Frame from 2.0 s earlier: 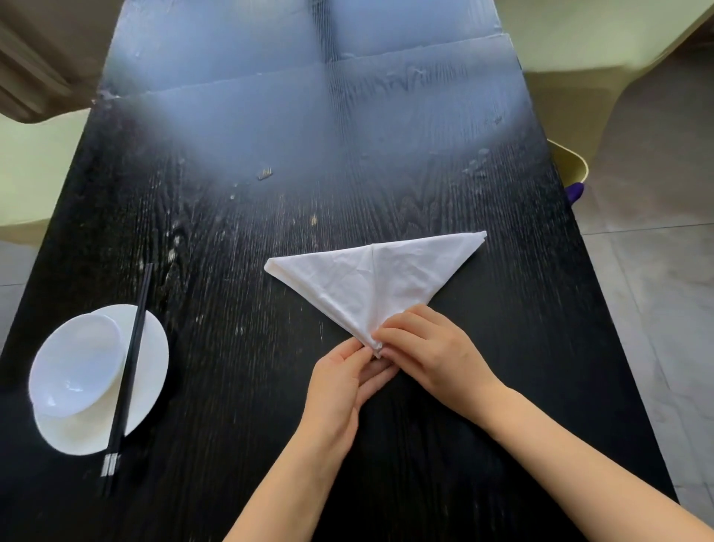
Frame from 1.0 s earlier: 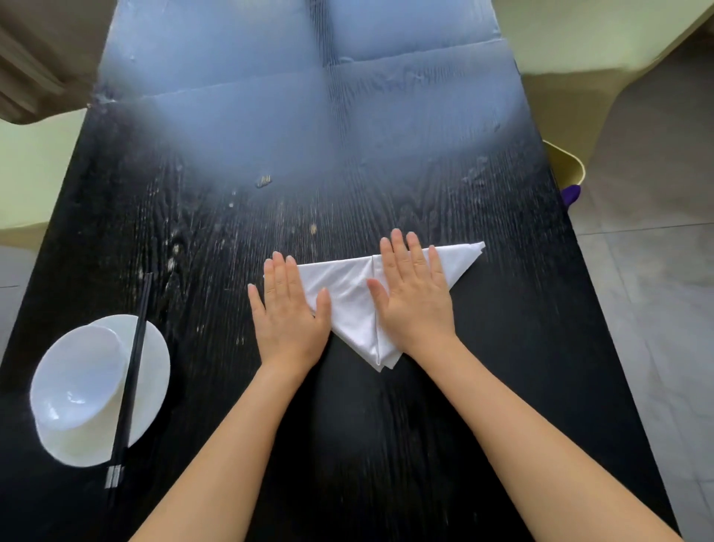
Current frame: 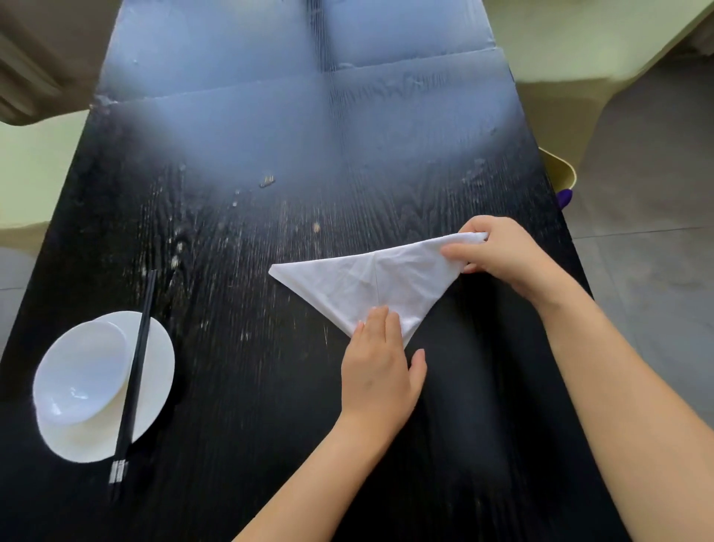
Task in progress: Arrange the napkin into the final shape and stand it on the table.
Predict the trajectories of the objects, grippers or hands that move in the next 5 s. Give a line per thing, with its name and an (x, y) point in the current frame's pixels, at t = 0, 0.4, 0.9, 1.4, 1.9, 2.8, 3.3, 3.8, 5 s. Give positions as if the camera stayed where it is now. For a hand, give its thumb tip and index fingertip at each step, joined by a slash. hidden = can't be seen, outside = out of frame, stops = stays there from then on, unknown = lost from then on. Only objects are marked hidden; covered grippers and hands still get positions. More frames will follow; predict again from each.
white cloth napkin: (376, 287) (329, 283) (328, 277) (340, 278) (368, 278) (369, 300) (364, 299) (344, 302) (341, 298)
left hand: (424, 354)/(399, 328) (369, 286)/(374, 291) (334, 287)/(346, 284) (327, 284)/(327, 276) (332, 258)/(325, 222) (350, 292)/(363, 255) (360, 277)/(381, 217) (315, 307)/(312, 283) (282, 324)/(286, 335)
right hand: (445, 249)/(454, 250) (332, 257)/(341, 247) (367, 326)/(375, 302) (395, 305)/(396, 304) (401, 262)/(396, 273) (402, 315)/(417, 288) (384, 324)/(376, 306) (402, 302)/(400, 280) (425, 313)/(422, 314)

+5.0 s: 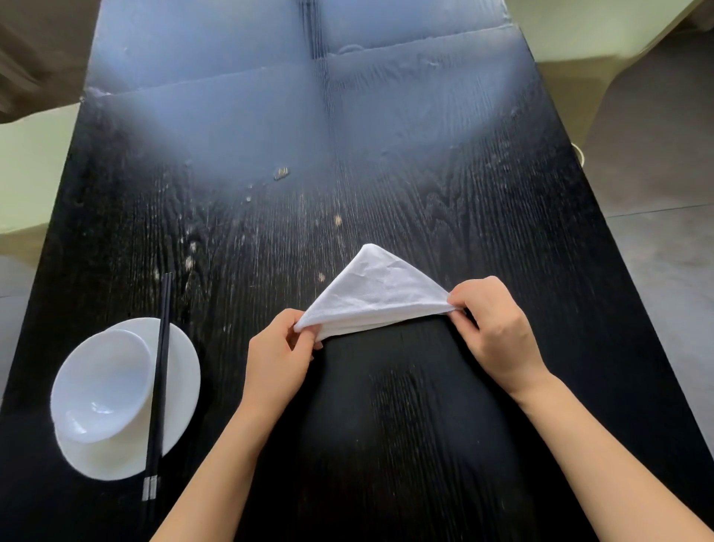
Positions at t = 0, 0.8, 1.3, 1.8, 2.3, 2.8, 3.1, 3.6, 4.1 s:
left hand: (311, 324)/(317, 335) (355, 296)/(338, 268) (361, 249)/(357, 252) (368, 239)/(365, 251) (373, 238)/(376, 243) (372, 242)/(364, 220) (379, 250)/(366, 218) (381, 265)/(389, 254) (376, 258)/(377, 250)
right hand: (459, 304)/(457, 306) (392, 285)/(396, 254) (422, 293)/(427, 263) (420, 293)/(423, 263) (420, 293)/(423, 263) (420, 294)/(419, 265) (386, 267)/(387, 270) (373, 268)/(381, 282) (390, 278)/(378, 269)

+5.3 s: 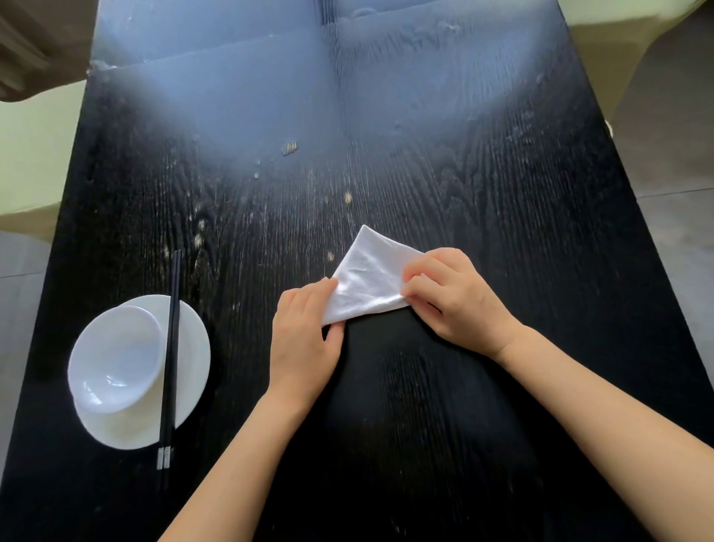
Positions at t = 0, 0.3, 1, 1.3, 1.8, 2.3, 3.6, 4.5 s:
white cloth napkin: (370, 277) (383, 272) (375, 286) (389, 278) (389, 280) (268, 208) (233, 326) (265, 346)
left hand: (332, 318)/(331, 280) (382, 281)/(366, 239) (401, 268)/(395, 226) (371, 264)/(341, 229) (378, 280)/(370, 285) (257, 169)/(205, 204) (233, 345)/(237, 309) (265, 419)/(254, 392)
right hand: (413, 281)/(415, 289) (411, 289)/(424, 292) (428, 286)/(435, 249) (428, 285)/(434, 246) (406, 306)/(399, 240) (310, 213)/(345, 258) (257, 310)/(248, 321) (299, 311)/(297, 319)

